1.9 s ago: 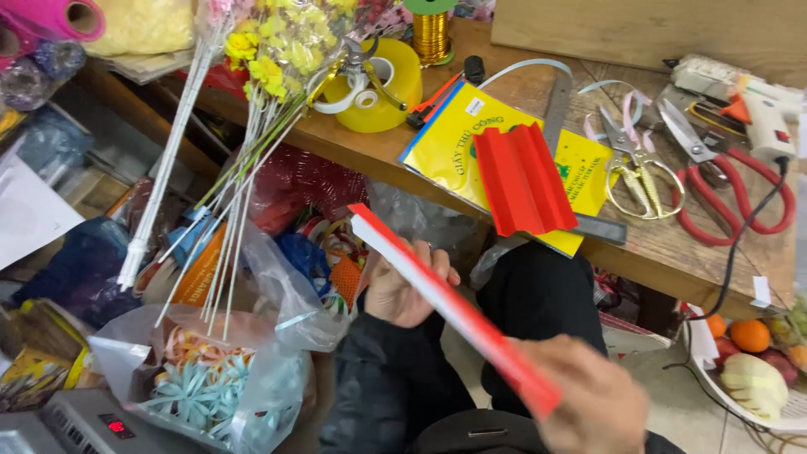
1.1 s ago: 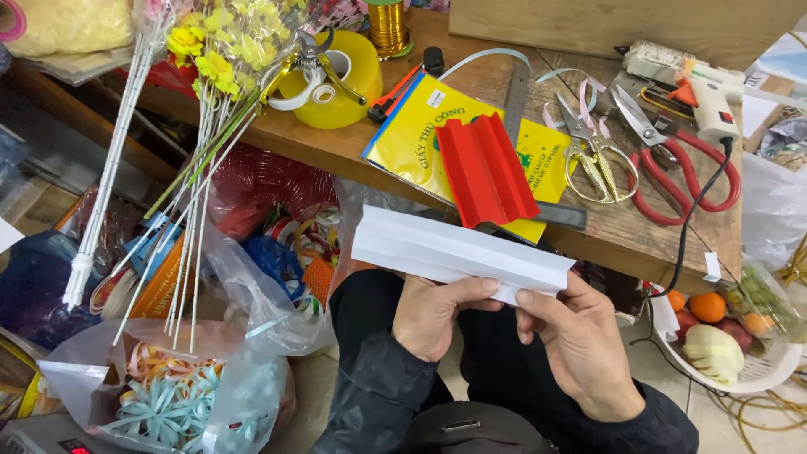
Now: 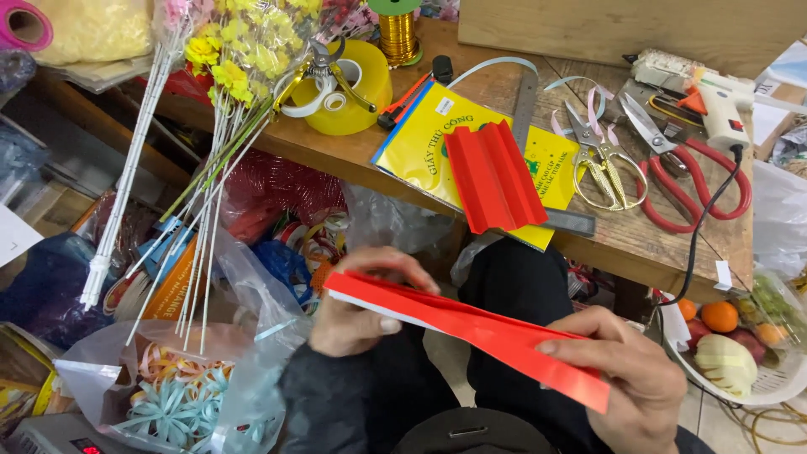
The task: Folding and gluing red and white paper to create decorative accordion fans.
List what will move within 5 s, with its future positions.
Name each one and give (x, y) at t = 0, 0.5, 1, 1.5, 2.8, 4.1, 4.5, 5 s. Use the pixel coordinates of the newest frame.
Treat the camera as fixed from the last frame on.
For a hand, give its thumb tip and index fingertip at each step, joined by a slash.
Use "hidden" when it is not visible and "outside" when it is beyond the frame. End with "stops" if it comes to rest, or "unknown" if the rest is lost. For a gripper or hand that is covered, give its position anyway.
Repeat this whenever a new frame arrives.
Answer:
red and white pleated paper: (469, 330) (515, 404) (488, 377) (486, 361) (484, 361) (489, 366) (463, 337) (488, 355)
left hand: (396, 324)/(403, 262) (396, 392)/(415, 375) (404, 361)/(417, 358) (454, 376)/(459, 359) (467, 346)/(462, 342) (458, 345)/(449, 349) (437, 323)/(429, 328) (466, 338)/(463, 342)
right hand: (557, 376)/(549, 345) (641, 417)/(616, 397) (652, 389)/(620, 401) (513, 359)/(498, 324) (494, 351)/(501, 354) (544, 360)/(544, 360) (598, 343)/(590, 289) (506, 350)/(518, 352)

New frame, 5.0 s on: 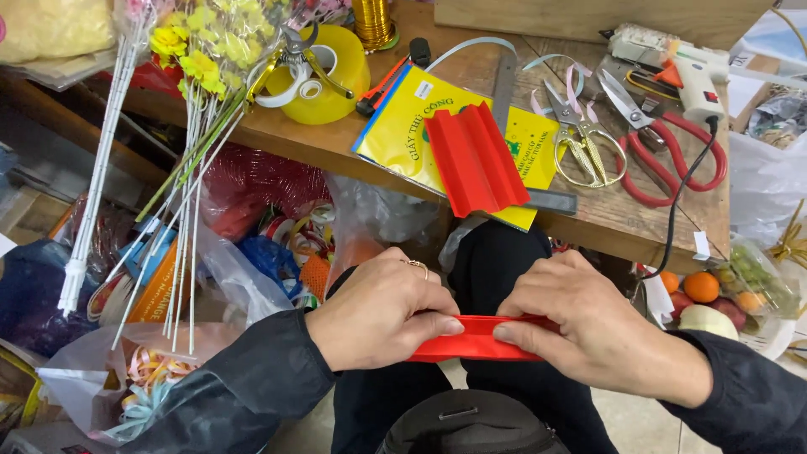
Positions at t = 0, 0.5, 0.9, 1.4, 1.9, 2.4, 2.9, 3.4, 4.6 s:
red and white pleated paper: (479, 338) (465, 356) (483, 349) (596, 316) (469, 280) (451, 256) (464, 259) (454, 265) (447, 271)
left hand: (457, 322)/(454, 326) (444, 340)/(440, 344) (466, 331)/(460, 339) (341, 290)/(344, 306) (468, 288)/(481, 271) (446, 249)/(456, 260) (455, 253)/(465, 257) (466, 253)/(455, 264) (360, 238)/(365, 228)
right hand: (496, 331)/(509, 333) (560, 336)/(576, 344) (495, 342)/(512, 338) (617, 314)/(621, 325) (494, 290)/(483, 306) (484, 297)/(467, 283) (474, 302)/(461, 304) (470, 303)/(463, 311) (522, 323)/(518, 273)

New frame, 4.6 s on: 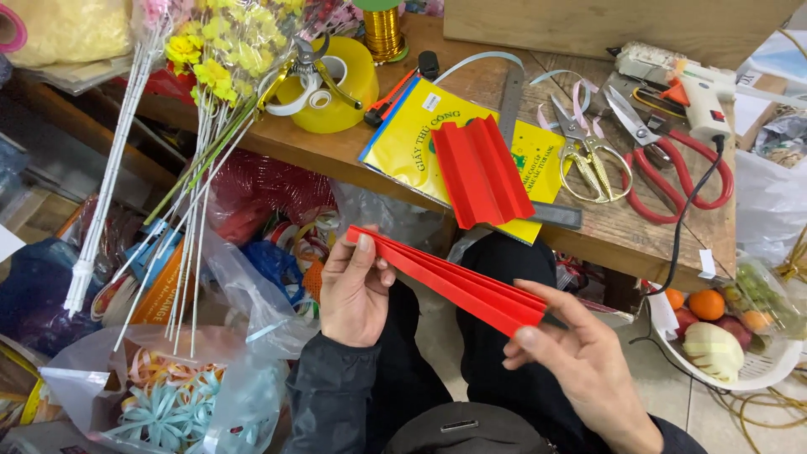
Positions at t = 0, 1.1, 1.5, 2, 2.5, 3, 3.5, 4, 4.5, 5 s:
red and white pleated paper: (448, 280) (432, 250) (429, 250) (463, 264) (472, 318) (499, 281) (510, 286) (516, 292) (521, 298) (522, 302)
left hand: (363, 244)/(368, 235) (464, 282)/(464, 276) (462, 277)/(462, 269) (499, 319)/(472, 325) (495, 293)/(509, 281) (505, 299)/(510, 275) (508, 309)/(511, 274) (514, 314)/(515, 276) (523, 320)/(518, 282) (527, 326)/(523, 285)
right hand: (521, 334)/(519, 284) (495, 305)/(496, 278) (494, 302)/(492, 275) (534, 265)/(530, 250) (525, 264)/(511, 231) (508, 284)/(511, 246) (532, 293)/(532, 247) (545, 288)/(538, 258) (557, 288)/(548, 263) (558, 296)/(554, 266)

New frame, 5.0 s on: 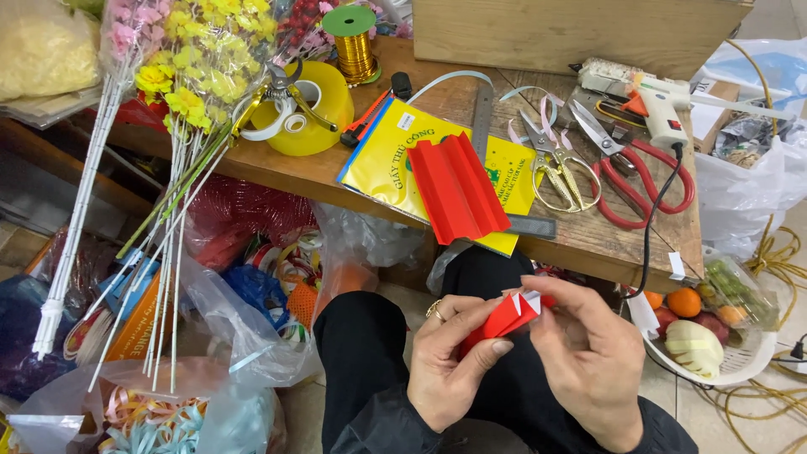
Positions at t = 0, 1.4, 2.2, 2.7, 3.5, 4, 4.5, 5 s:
red and white pleated paper: (502, 319) (507, 340) (510, 326) (513, 339) (511, 325) (509, 341) stops
left hand: (508, 343)/(502, 302) (486, 334)/(529, 315) (508, 335)/(510, 326) (508, 340)/(517, 326) (502, 335)/(507, 311) (502, 352)/(512, 317) (511, 355)/(516, 319) (506, 345)/(513, 316)
right hand: (536, 311)/(530, 282) (549, 303)/(540, 291) (552, 321)/(539, 294) (553, 333)/(536, 320) (515, 338)/(523, 304) (531, 341)/(524, 317) (524, 341)/(522, 323) (518, 337)/(521, 320)

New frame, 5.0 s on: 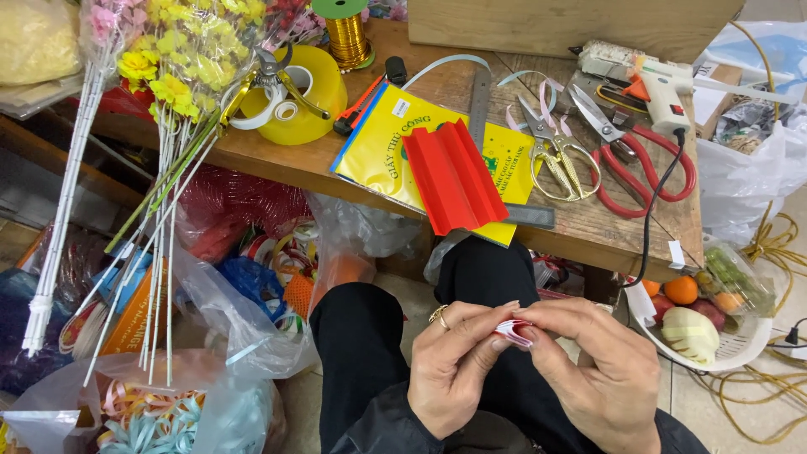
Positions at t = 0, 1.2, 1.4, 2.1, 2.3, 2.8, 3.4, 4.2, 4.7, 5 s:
red and white pleated paper: (512, 333) (484, 346) (482, 328) (502, 272) (492, 252) (511, 290) (513, 298) (480, 300) (472, 296) (474, 303)
left hand: (507, 338)/(514, 309) (515, 311)/(513, 308) (507, 311)/(506, 308) (495, 330)/(505, 318) (490, 314)/(500, 309) (502, 356)/(517, 352) (505, 352)/(505, 334) (488, 320)/(499, 317) (487, 310)/(481, 313) (474, 299)/(471, 291)
right hand: (519, 330)/(523, 312) (507, 277)/(503, 272) (515, 238)/(514, 237) (515, 230)/(524, 226) (481, 271)/(480, 279) (527, 228)/(543, 240) (516, 289)/(506, 278) (476, 291)/(467, 273) (473, 294)/(466, 285) (472, 292)/(469, 279)

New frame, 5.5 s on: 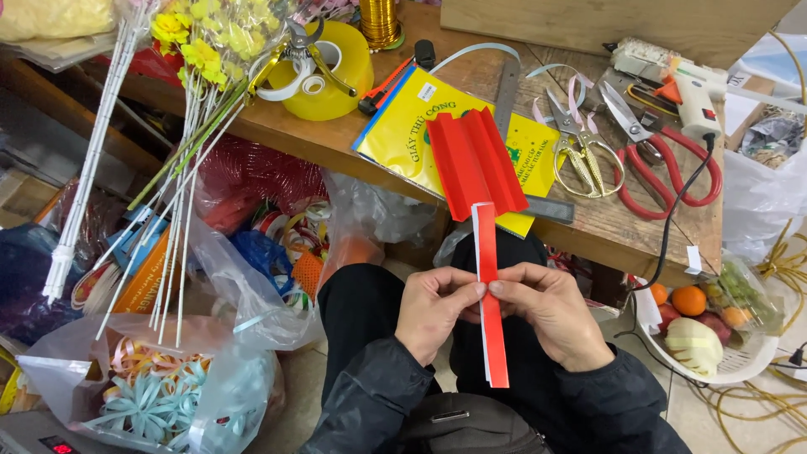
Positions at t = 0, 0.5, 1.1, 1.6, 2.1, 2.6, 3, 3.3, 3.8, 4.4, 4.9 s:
red and white pleated paper: (489, 294) (485, 289) (483, 287) (489, 292) (467, 283) (481, 264) (518, 232) (536, 230) (549, 231) (553, 235) (567, 243)
left hand: (489, 286)/(488, 282) (490, 280)/(487, 274) (481, 279)/(484, 272) (485, 286)/(484, 276) (460, 277)/(458, 269) (468, 284)/(468, 282) (491, 278)/(481, 261) (488, 278)/(483, 264) (498, 283)/(494, 266) (503, 284)/(502, 269) (504, 286)/(505, 275)
right hand: (487, 286)/(486, 279) (486, 287)/(488, 273) (482, 280)/(484, 271) (485, 285)/(487, 278) (490, 297)/(485, 265) (484, 298)/(490, 290) (504, 274)/(506, 276) (512, 277)/(502, 262) (520, 281)/(516, 272) (524, 282)/(521, 276) (529, 285)/(524, 277)

